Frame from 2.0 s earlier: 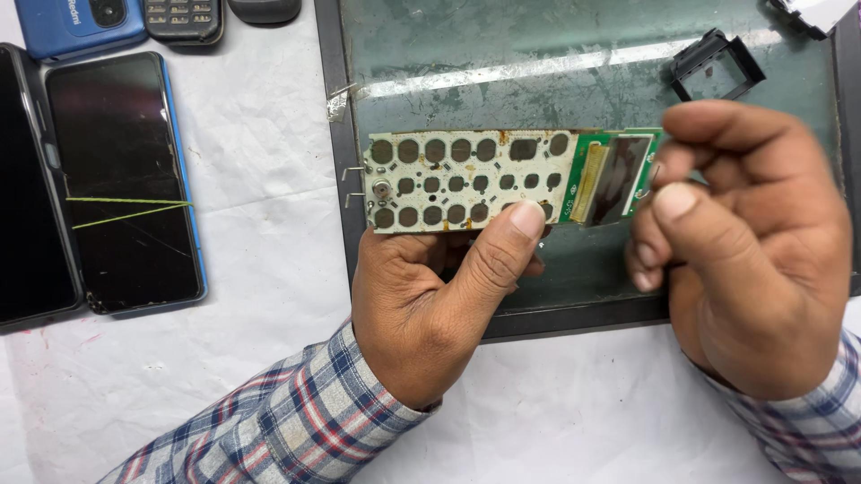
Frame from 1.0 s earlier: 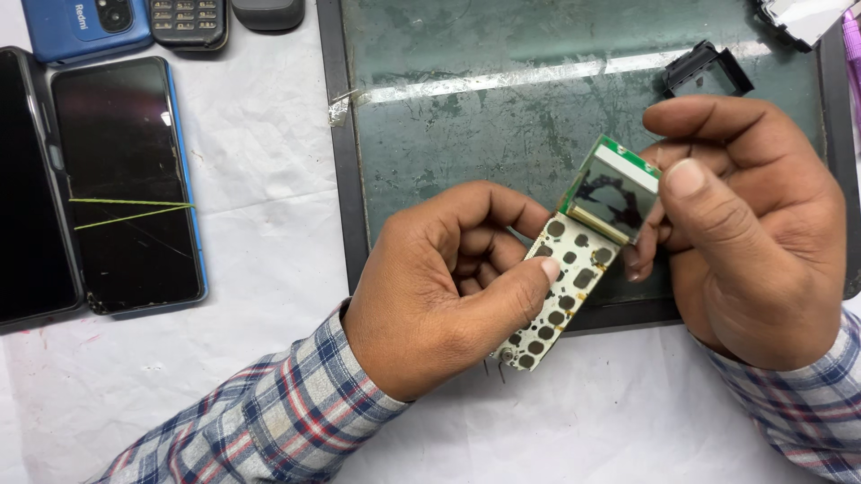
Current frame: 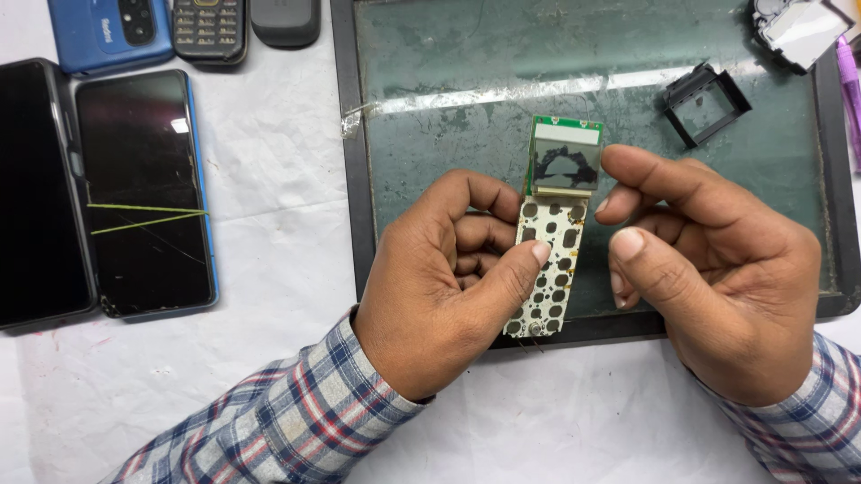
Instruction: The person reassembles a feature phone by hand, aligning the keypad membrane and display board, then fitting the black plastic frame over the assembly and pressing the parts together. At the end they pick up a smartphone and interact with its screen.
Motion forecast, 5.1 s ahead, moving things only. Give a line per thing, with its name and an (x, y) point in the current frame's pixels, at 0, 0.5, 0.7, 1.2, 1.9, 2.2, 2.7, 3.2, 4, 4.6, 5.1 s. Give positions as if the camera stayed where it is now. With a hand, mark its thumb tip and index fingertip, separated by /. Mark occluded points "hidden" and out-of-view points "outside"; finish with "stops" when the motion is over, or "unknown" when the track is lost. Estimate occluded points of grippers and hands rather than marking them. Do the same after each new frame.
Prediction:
phone circuit board with keypad membrane and LCD: (553, 227) (555, 228) (558, 227) (544, 247) (479, 207) (486, 227) (493, 240) (490, 231) (498, 257) stops
black plastic display frame: (705, 105) (705, 105) (705, 105) (705, 105) (705, 105) (705, 105) (705, 105) (750, 63) (656, 163) (649, 171) (657, 171)
left hand: (538, 249)/(523, 220) (532, 254)/(522, 220) (521, 262)/(527, 211) (524, 244)/(521, 215) (505, 255)/(474, 174) (500, 276)/(471, 196) (499, 278)/(480, 204) (500, 273)/(455, 197) (519, 268)/(506, 224) (523, 275)/(523, 210) (516, 273)/(520, 211)
right hand: (632, 240)/(623, 162) (615, 264)/(628, 217) (607, 262)/(609, 229) (603, 263)/(599, 236) (705, 106)/(757, 24) (658, 151)/(713, 69) (719, 128)/(758, 61) (733, 108)/(745, 96) (733, 156)/(698, 124) (723, 170)/(699, 148) (719, 163)/(685, 104)

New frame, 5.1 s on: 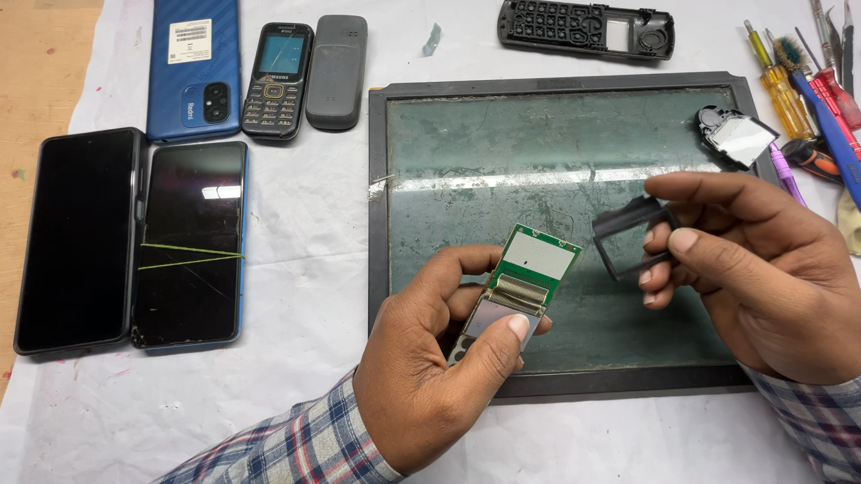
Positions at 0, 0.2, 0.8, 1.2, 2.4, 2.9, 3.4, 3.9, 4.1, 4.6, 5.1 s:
phone circuit board with keypad membrane and LCD: (503, 315) (505, 315) (506, 311) (507, 307) (507, 304) (487, 313) (480, 308) (472, 298) (468, 298) (476, 302) (502, 326)
black plastic display frame: (635, 238) (638, 236) (639, 244) (636, 248) (620, 258) (616, 260) (607, 249) (620, 239) (614, 238) (620, 221) (650, 254)
left hand: (514, 325)/(518, 272) (514, 323)/(517, 272) (508, 321)/(504, 263) (481, 347)/(498, 258) (502, 332)/(506, 261) (509, 301)/(497, 278) (511, 320)/(490, 268) (509, 328)/(479, 252) (509, 326)/(474, 249) (505, 335)/(475, 250) (515, 370)/(507, 253)
right hand: (693, 240)/(659, 191) (694, 242)/(663, 185) (690, 233)/(661, 211) (690, 232)/(661, 212) (666, 243)/(639, 231) (657, 244)/(630, 232) (662, 251)/(630, 224) (672, 242)/(653, 214) (664, 247)/(645, 209) (690, 245)/(670, 201) (718, 285)/(720, 246)

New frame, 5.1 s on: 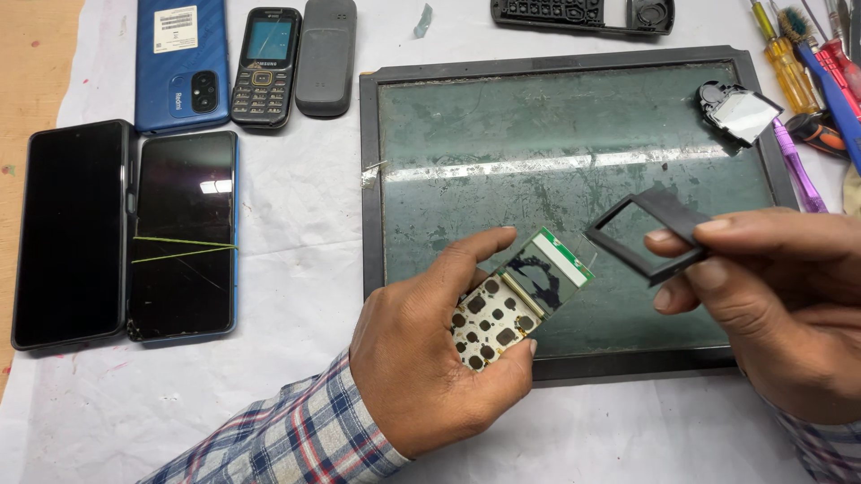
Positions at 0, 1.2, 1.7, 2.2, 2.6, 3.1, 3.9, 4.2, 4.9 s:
phone circuit board with keypad membrane and LCD: (500, 312) (511, 317) (512, 317) (513, 318) (519, 325) (515, 325) (518, 312) (520, 318) (524, 324)
black plastic display frame: (648, 235) (584, 274) (570, 282) (569, 286) (575, 297) (572, 297) (591, 294) (593, 299) (594, 302)
left hand: (513, 356)/(504, 238) (520, 358)/(518, 265) (520, 360)/(522, 262) (522, 362)/(525, 243) (519, 368)/(504, 272) (517, 369)/(510, 283) (526, 354)/(515, 274) (527, 362)/(535, 285) (533, 366)/(541, 305)
right hand: (719, 266)/(722, 227) (648, 322)/(627, 295) (647, 319)/(619, 285) (625, 320)/(605, 211) (621, 336)/(596, 234) (617, 339)/(591, 237) (621, 332)/(597, 229) (620, 338)/(596, 235) (620, 344)/(598, 238)

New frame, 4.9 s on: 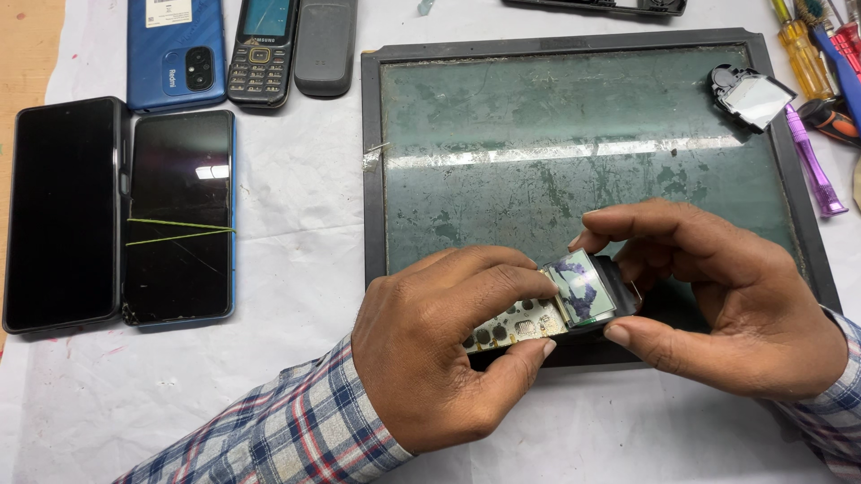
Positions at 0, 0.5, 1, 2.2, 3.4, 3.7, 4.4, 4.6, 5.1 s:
phone circuit board with keypad membrane and LCD: (527, 312) (528, 312) (530, 310) (528, 299) (522, 305) (516, 313) (505, 301) (507, 302) (486, 304)
black plastic display frame: (597, 290) (594, 290) (596, 290) (589, 291) (579, 292) (572, 301) (571, 288) (571, 290) (622, 244)
left hand: (536, 353)/(545, 292) (532, 350)/(547, 292) (539, 350)/(560, 290) (532, 334)/(577, 292) (527, 343)/(536, 246) (558, 360)/(534, 258) (549, 335)/(536, 245) (546, 341)/(539, 246) (518, 334)/(497, 266)
right hand: (623, 333)/(602, 226) (623, 334)/(601, 227) (621, 331)/(598, 228) (625, 304)/(595, 252) (604, 336)/(574, 250) (599, 349)/(570, 260) (599, 339)/(577, 236) (592, 335)/(568, 241) (624, 290)/(610, 221)

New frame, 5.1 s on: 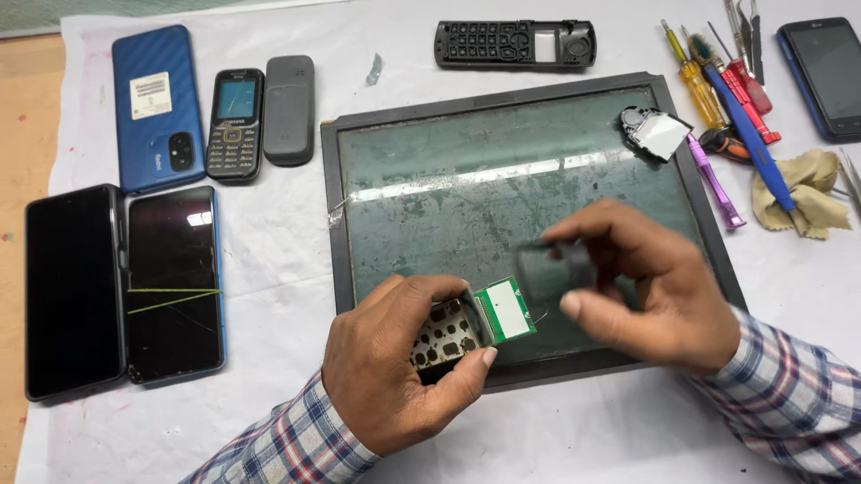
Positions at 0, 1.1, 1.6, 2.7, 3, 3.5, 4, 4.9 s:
black plastic display frame: (554, 270) (580, 205) stops
black display holder with white backlight panel: (655, 133) (655, 136) (595, 210) (561, 275) (572, 259) (556, 252) (554, 250) (548, 280)
left hand: (482, 354)/(459, 294) (454, 369)/(446, 302) (458, 356)/(447, 293) (461, 364)/(457, 297) (459, 362)/(451, 297) (469, 366)/(449, 293) (471, 355)/(462, 293) (463, 356)/(455, 293)
right hand: (572, 305)/(555, 244) (654, 167)/(677, 126) (650, 205)/(566, 175) (594, 267)/(575, 239) (602, 259)/(589, 235) (596, 285)/(586, 247) (582, 293)/(583, 262) (589, 317)/(586, 245)

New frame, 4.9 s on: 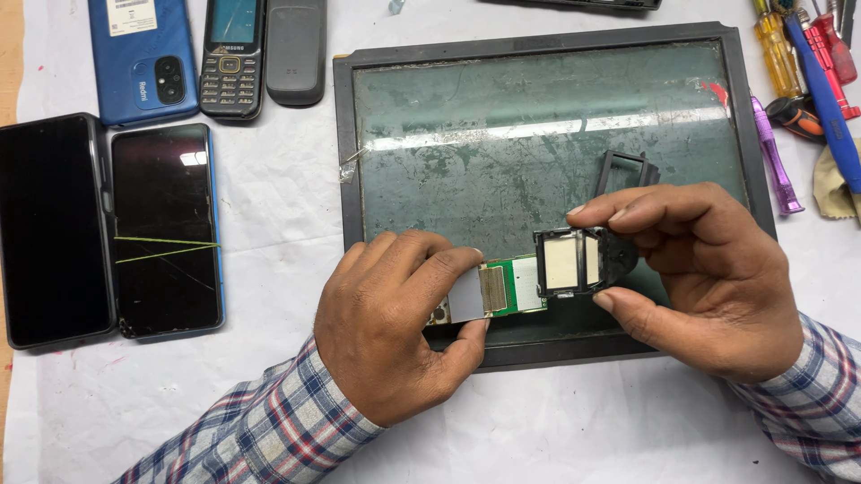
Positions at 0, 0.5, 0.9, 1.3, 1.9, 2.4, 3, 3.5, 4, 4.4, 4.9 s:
phone circuit board with keypad membrane and LCD: (465, 293) (471, 296) (480, 300) (485, 302) (488, 305) (491, 305) (492, 305) (487, 305) (491, 313) stops
black display holder with white backlight panel: (583, 261) (575, 274) (563, 287) (560, 289) (555, 292) (557, 289) (559, 290) (559, 289) (554, 294) (556, 293) (562, 292)
left hand: (474, 328)/(470, 263) (479, 330)/(479, 262) (488, 333)/(486, 263) (496, 332)/(491, 264) (499, 332)/(494, 262) (507, 339)/(494, 264) (504, 342)/(493, 256) (497, 344)/(488, 278) (530, 370)/(499, 292) (499, 340)/(500, 287) (503, 344)/(498, 285)
right hand: (611, 298)/(621, 222) (610, 310)/(611, 221) (596, 325)/(590, 243) (590, 324)/(575, 250) (583, 335)/(554, 291) (576, 333)/(554, 291) (570, 332)/(553, 284) (570, 328)/(554, 285) (565, 334)/(549, 288) (570, 331)/(549, 293) (583, 336)/(575, 251)

